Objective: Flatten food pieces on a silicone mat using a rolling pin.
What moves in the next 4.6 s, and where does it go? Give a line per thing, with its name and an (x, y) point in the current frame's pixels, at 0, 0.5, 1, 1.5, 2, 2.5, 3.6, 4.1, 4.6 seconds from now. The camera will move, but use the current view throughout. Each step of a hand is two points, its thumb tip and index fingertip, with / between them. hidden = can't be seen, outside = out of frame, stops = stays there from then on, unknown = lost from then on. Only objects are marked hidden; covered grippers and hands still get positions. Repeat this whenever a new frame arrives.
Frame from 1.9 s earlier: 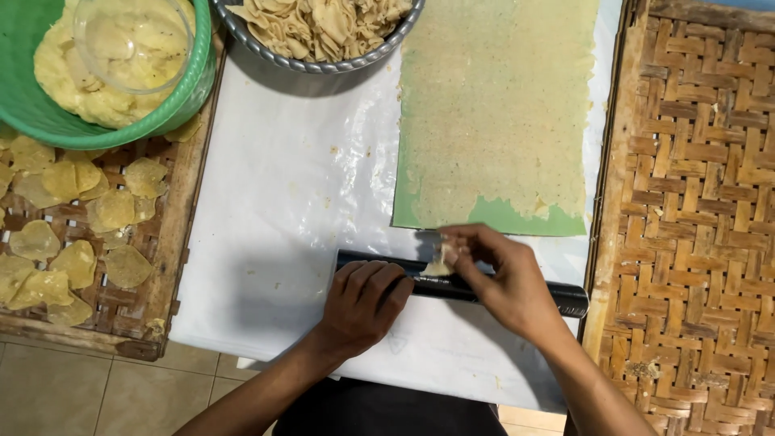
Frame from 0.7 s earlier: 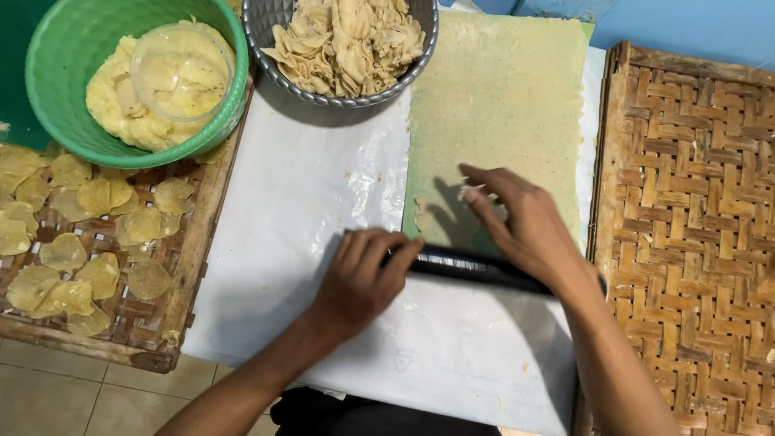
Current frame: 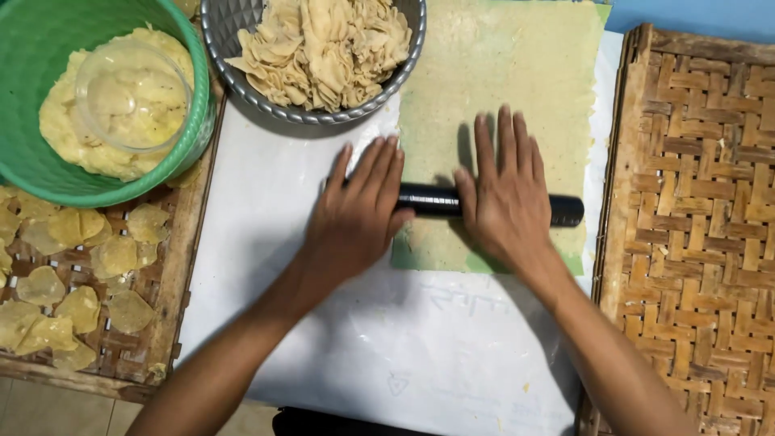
black rolling pin: (454, 202) (459, 217) (448, 257) (448, 297) (431, 256) (444, 128) (449, 111) (447, 114) (441, 118)
left hand: (420, 214)/(402, 150) (430, 177)/(413, 134) (421, 284)/(400, 223) (391, 314)/(378, 272) (356, 279)/(341, 239) (379, 158)/(365, 129) (381, 140)/(367, 107) (384, 143)/(370, 105) (380, 149)/(371, 107)
right hand: (453, 171)/(478, 118) (471, 158)/(509, 109) (461, 276)/(485, 221) (477, 318)/(507, 280) (613, 229)/(628, 208) (358, 41)/(357, 15) (366, 27)/(359, 24) (354, 23)/(354, 18) outside

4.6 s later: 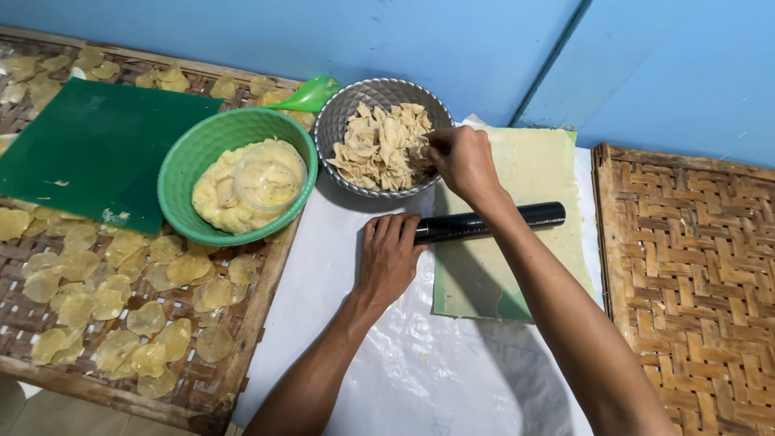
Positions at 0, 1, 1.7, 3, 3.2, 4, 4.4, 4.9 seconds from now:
black rolling pin: (469, 225) (472, 202) (472, 203) (482, 246) (481, 244) (479, 246) (473, 261) (482, 272)
small dough scrap: (427, 148) (448, 255) (447, 253) hidden hidden hidden hidden hidden
left hand: (423, 248)/(419, 217) (427, 237)/(410, 212) (425, 238)/(410, 213) (433, 260)/(437, 230) (434, 259)/(438, 230) (435, 255)/(430, 217) (436, 268)/(422, 240) (446, 294)/(426, 244)
right hand: (431, 150)/(428, 142) (458, 263)/(454, 257) (453, 257)/(447, 251) (459, 251)/(462, 229) (464, 226)/(472, 196) (461, 221)/(484, 188) (471, 217)/(495, 193) (481, 259)/(503, 219)

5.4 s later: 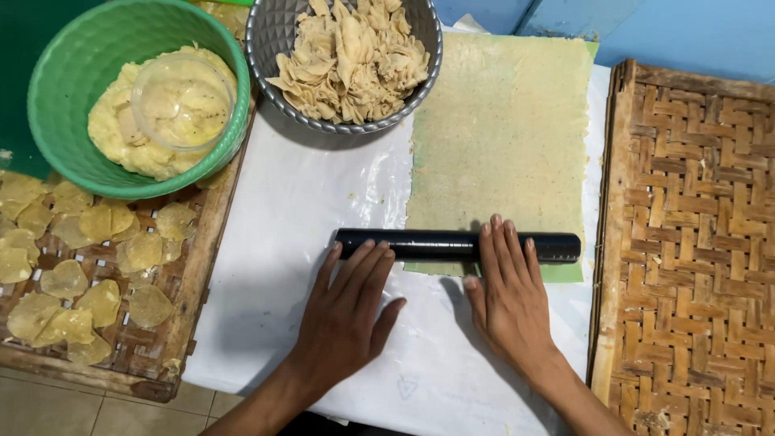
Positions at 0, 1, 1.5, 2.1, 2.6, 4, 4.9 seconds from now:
black rolling pin: (458, 246) (464, 206) (463, 245) (463, 270) (470, 202) (459, 163) (460, 157)
left hand: (402, 298)/(394, 257) (385, 230)/(401, 194) (392, 288)/(382, 235) (394, 293)/(395, 261) (420, 183)/(406, 148) (408, 191)/(397, 154) (408, 185)/(395, 154)
right hand: (467, 277)/(484, 227) (463, 199)/(483, 148) (470, 280)/(475, 233) (468, 285)/(478, 242) (457, 161)/(482, 121) (439, 151)/(448, 122) (438, 75)/(395, 43)

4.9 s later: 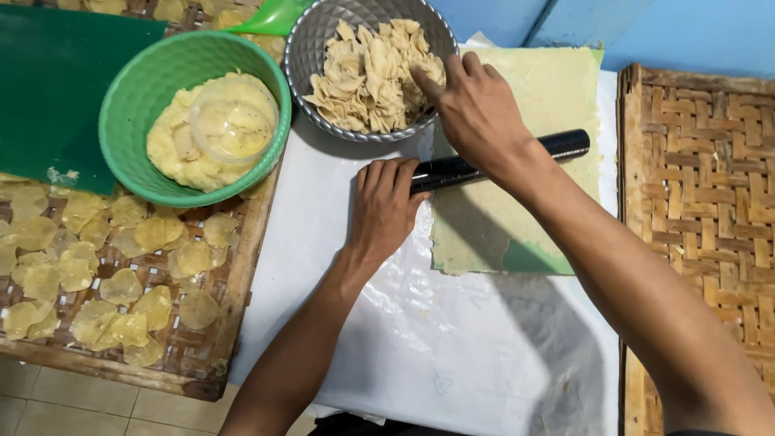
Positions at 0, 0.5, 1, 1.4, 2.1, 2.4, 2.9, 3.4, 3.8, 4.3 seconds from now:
black rolling pin: (480, 166) (475, 171) (475, 170) (476, 211) (481, 215) (482, 236) (481, 218) (484, 236) (487, 272) (489, 316)
left hand: (429, 194)/(417, 165) (428, 197)/(416, 167) (427, 199)/(416, 167) (425, 230)/(420, 195) (438, 216)/(418, 175) (435, 260)/(422, 208) (437, 217)/(417, 174) (444, 234)/(420, 185) (438, 315)/(417, 261) (433, 334)/(415, 296)
right hand: (457, 91)/(416, 63) (442, 244)/(443, 241) (452, 268)/(440, 253) (462, 278)/(441, 255) (473, 206)/(485, 164) (473, 255)/(486, 205) (473, 212)/(485, 166) (485, 216)/(498, 171) (493, 300)/(509, 250) (508, 351)/(525, 308)

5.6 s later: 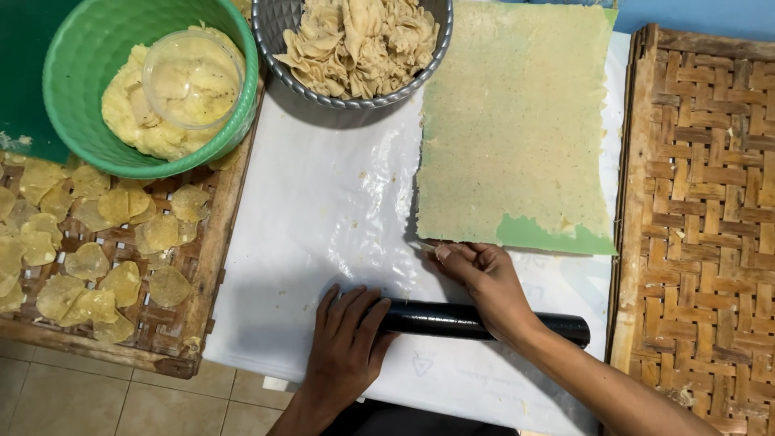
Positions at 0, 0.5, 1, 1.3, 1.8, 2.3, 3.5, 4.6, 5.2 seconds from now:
black rolling pin: (458, 321) (454, 317) (457, 313) (455, 314) (457, 313) (458, 307) (453, 311) (400, 297) (455, 234)
small dough scrap: (425, 247) (471, 258) (485, 224) (487, 222) (481, 226) (481, 226) hidden hidden hidden
crumpled dough piece: hidden hidden hidden hidden hidden hidden (492, 233) (488, 252) (488, 252)
left hand: (397, 328)/(388, 302) (393, 327)/(384, 300) (392, 326)/(383, 297) (393, 326)/(383, 297) (402, 325)/(386, 289) (399, 320)/(384, 284) (396, 321)/(384, 290) (370, 308)/(384, 272) (417, 233)/(444, 212)
right hand: (438, 252)/(426, 250) (473, 269)/(462, 253) (495, 221)/(493, 216) (502, 245)/(488, 203) (429, 98)/(429, 66) (414, 30)/(398, 54) (493, 234)/(498, 225) (508, 283)/(491, 271) (506, 225)/(512, 183)

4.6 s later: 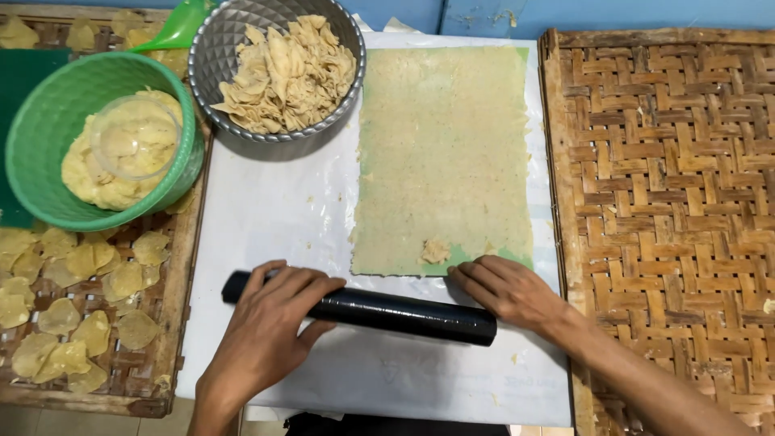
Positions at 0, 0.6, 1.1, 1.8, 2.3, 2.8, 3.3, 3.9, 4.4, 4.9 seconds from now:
black rolling pin: (360, 308) (406, 240) (407, 245) (412, 234) (414, 240) (413, 278) (415, 313) (416, 334) (421, 331) (421, 329)
small dough scrap: hidden hidden hidden hidden hidden hidden hidden (434, 332) (456, 266) hidden
left hand: (332, 323)/(341, 286) (370, 245)/(392, 220) (411, 245)/(392, 199) (411, 234)/(389, 186) (414, 213)/(391, 169) (408, 294)/(388, 243) (380, 314)/(384, 284) (384, 334)/(389, 321) (393, 337)/(389, 319) (394, 336)/(391, 316)
right hand: (474, 281)/(454, 272) (452, 225)/(452, 184) (451, 218)/(457, 180) (448, 210)/(470, 166) (453, 196)/(484, 155) (462, 284)/(477, 233) (473, 334)/(477, 300) (447, 340)/(436, 315) (464, 272)/(453, 254) (421, 297)/(419, 277)

